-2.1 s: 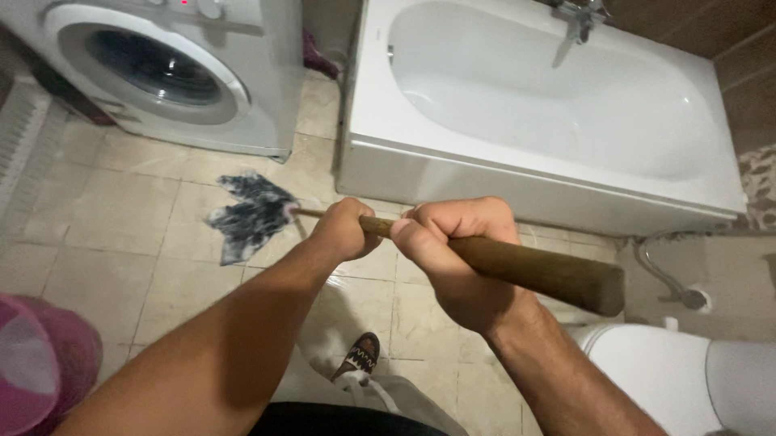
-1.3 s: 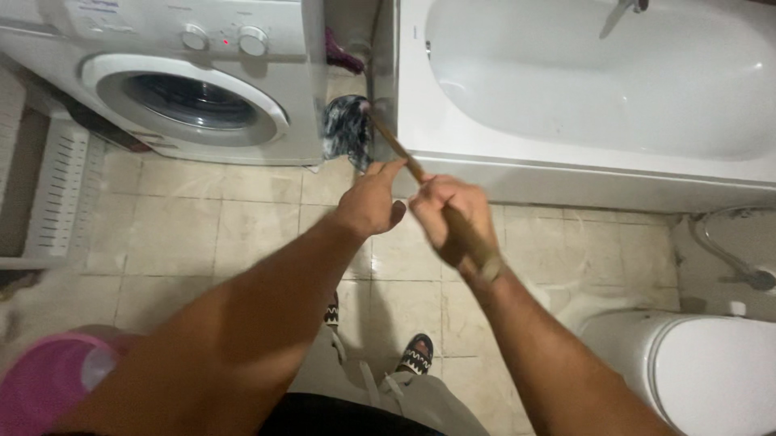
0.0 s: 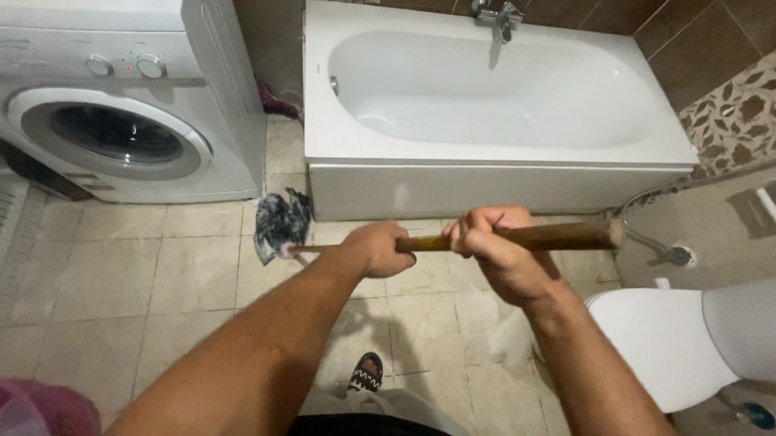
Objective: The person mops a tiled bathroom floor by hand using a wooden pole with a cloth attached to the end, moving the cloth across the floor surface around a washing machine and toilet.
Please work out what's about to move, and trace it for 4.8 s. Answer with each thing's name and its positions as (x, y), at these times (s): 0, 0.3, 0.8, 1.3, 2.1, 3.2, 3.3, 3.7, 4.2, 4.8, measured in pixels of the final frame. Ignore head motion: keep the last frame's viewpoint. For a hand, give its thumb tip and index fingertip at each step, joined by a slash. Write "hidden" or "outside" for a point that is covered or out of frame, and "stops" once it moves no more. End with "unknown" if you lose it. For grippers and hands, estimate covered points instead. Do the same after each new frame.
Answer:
wooden-handled mop with dark cloth head: (407, 245) (370, 239) (213, 247) (100, 276) (225, 269) (222, 278) (196, 288) (155, 326) (247, 300) (374, 264)
left hand: (408, 264)/(404, 254) (375, 255)/(366, 260) (232, 264)/(228, 274) (141, 295)/(143, 294) (257, 281)/(253, 286) (254, 290)/(250, 304) (233, 296)/(229, 309) (194, 333)/(189, 342) (277, 303)/(273, 313) (385, 268)/(375, 289)
right hand: (458, 236)/(488, 247) (407, 220)/(429, 238) (237, 211)/(254, 225) (109, 229)/(118, 239) (236, 218)/(263, 247) (238, 210)/(265, 237) (202, 221)/(230, 244) (130, 268)/(161, 284) (255, 234)/(287, 259) (414, 223)/(452, 259)

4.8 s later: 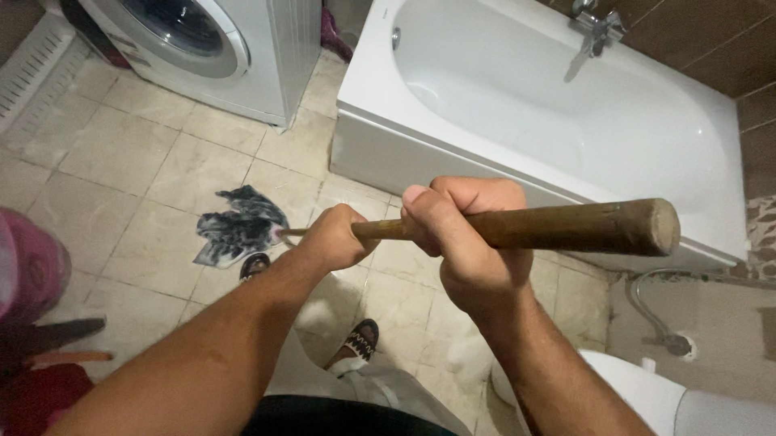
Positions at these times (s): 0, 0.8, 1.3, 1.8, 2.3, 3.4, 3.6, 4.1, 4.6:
wooden-handled mop with dark cloth head: (363, 229) (170, 152) (134, 163) (317, 219) (410, 241) (137, 126) (137, 147) (232, 195) (381, 238)
left hand: (376, 238)/(358, 255) (204, 181)/(200, 183) (173, 189)/(167, 193) (326, 226)/(320, 229) (405, 245)/(395, 255) (168, 160)/(165, 163) (164, 176)/(160, 180) (249, 214)/(244, 216) (386, 243)/(376, 253)
right hand: (420, 198)/(447, 256) (155, 130)/(186, 167) (108, 144)/(146, 167) (347, 221)/(379, 263) (473, 252)/(495, 303) (118, 107)/(154, 124) (130, 130)/(152, 146) (258, 173)/(287, 202) (442, 236)/(466, 288)

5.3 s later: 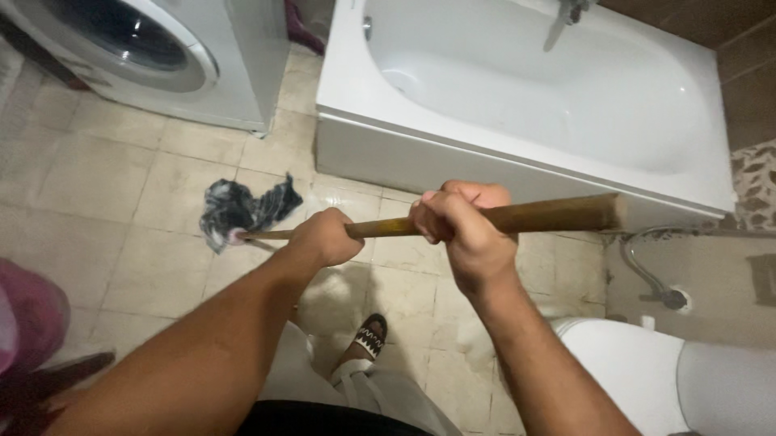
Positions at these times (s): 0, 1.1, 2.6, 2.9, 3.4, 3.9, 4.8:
wooden-handled mop with dark cloth head: (356, 230) (242, 239) (278, 306) (271, 323) (433, 304) (594, 310) (356, 344)
left hand: (359, 243)/(355, 243) (259, 256)/(257, 255) (293, 311)/(285, 306) (288, 330)/(277, 326) (419, 292)/(411, 296) (565, 295)/(547, 292) (354, 350)/(342, 339)
right hand: (437, 196)/(453, 234) (275, 187)/(299, 219) (322, 250)/(339, 274) (302, 267)/(327, 290) (531, 301)/(549, 347) (734, 351)/(758, 405) (428, 299)/(442, 330)

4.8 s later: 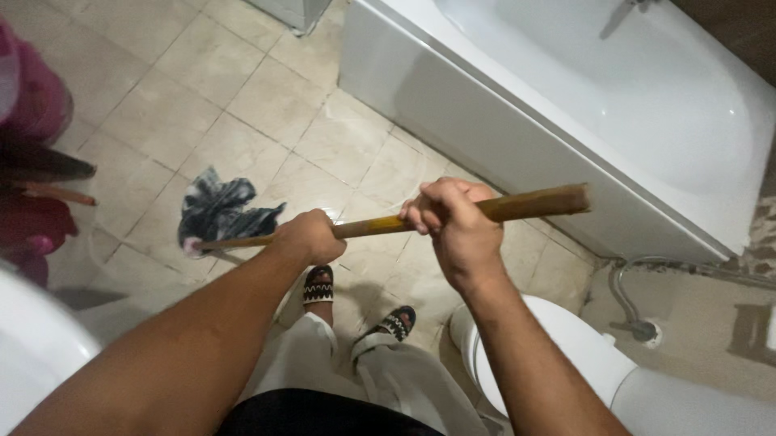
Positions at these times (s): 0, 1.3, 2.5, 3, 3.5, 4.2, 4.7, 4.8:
wooden-handled mop with dark cloth head: (344, 230) (689, 325) (343, 288) (457, 302) (704, 332) (676, 316) (541, 281) (515, 278)
left hand: (339, 249)/(329, 239) (633, 317)/(615, 320) (344, 306)/(333, 304) (440, 304)/(427, 302) (643, 313)/(627, 317) (617, 309)/(603, 294) (501, 271)/(491, 263) (482, 271)/(470, 263)
right hand: (433, 185)/(439, 215) outside (413, 226)/(428, 256) (582, 270)/(593, 316) outside outside (655, 335)/(671, 378) (628, 325)/(647, 369)

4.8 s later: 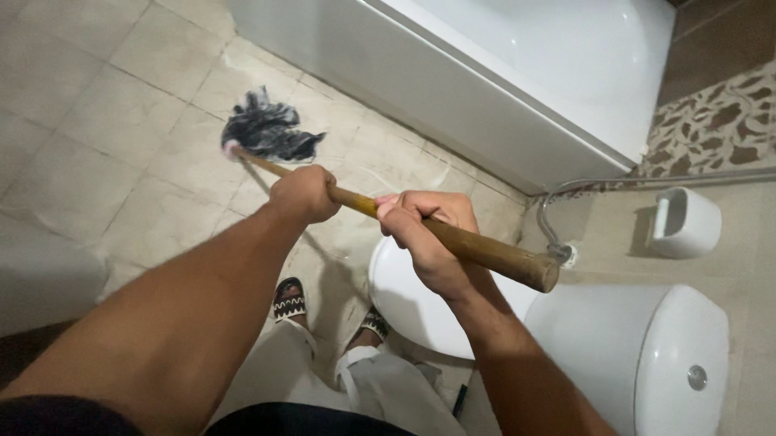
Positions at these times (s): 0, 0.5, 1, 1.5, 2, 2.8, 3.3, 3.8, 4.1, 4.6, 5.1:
wooden-handled mop with dark cloth head: (338, 195) (254, 227) (321, 253) (421, 233) (417, 223) (240, 203) (59, 171) outside outside outside outside
left hand: (338, 201)/(330, 196) (270, 240)/(260, 238) (335, 256)/(318, 255) (419, 229)/(408, 239) (413, 226)/(404, 226) (265, 209)/(255, 212) (127, 182)/(106, 177) (54, 92)/(46, 108) (37, 65)/(36, 75) (5, 30)/(18, 39) outside
right hand: (385, 207)/(409, 247) (307, 182)/(320, 209) (369, 190)/(390, 232) (490, 237)/(508, 278) (480, 214)/(499, 252) (246, 204)/(282, 239) outside/(49, 196) outside outside outside outside

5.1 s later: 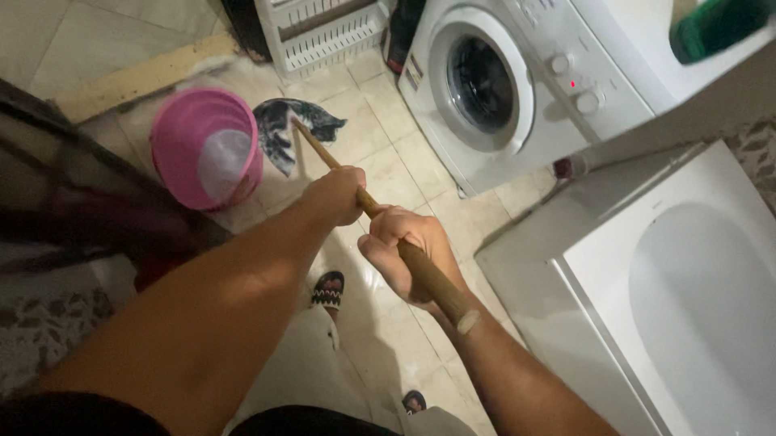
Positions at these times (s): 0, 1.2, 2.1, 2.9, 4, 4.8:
wooden-handled mop with dark cloth head: (366, 201) (451, 250) (436, 151) (452, 183) (563, 366) (402, 209)
left hand: (364, 202)/(358, 195) (441, 245)/(425, 245) (431, 161)/(408, 160) (444, 199)/(435, 174) (520, 346)/(511, 334) (382, 211)/(374, 206)
right hand: (365, 244)/(392, 257) (500, 300)/(528, 352) (461, 171)/(469, 209) (501, 212)/(502, 257) outside (480, 236)/(465, 270)

